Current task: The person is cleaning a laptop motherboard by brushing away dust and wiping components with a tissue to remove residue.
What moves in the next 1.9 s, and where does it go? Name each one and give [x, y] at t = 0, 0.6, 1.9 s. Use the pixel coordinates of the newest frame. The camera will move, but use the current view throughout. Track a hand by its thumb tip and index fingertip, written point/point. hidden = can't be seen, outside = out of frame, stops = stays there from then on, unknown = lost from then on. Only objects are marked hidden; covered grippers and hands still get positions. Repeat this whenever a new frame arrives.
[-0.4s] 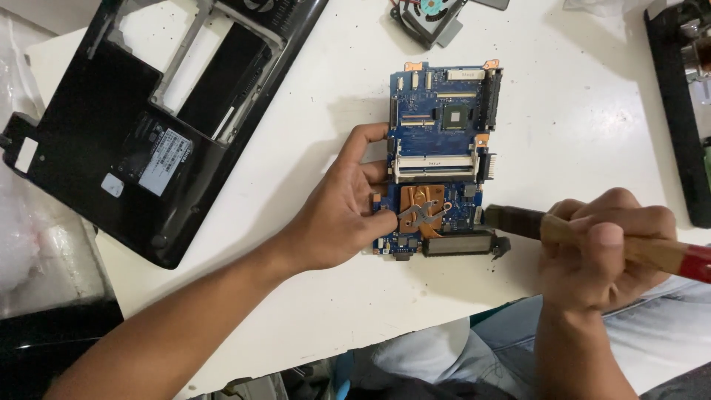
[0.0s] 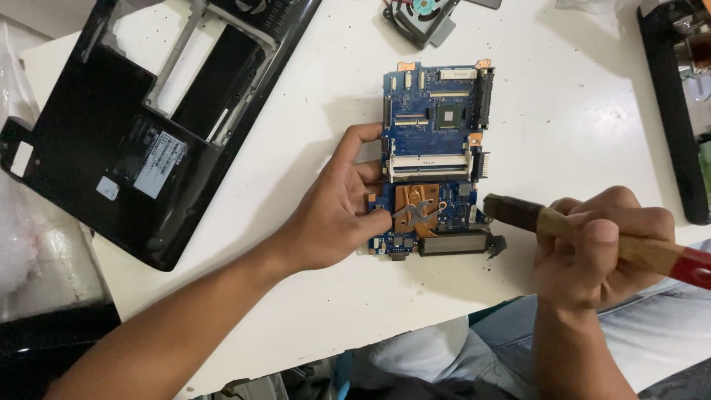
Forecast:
wooden paintbrush with red-tipped handle: [622, 243] [589, 247] [567, 248]
right hand: [597, 217]/[597, 227] [549, 216]/[554, 231] [522, 227]/[524, 233]

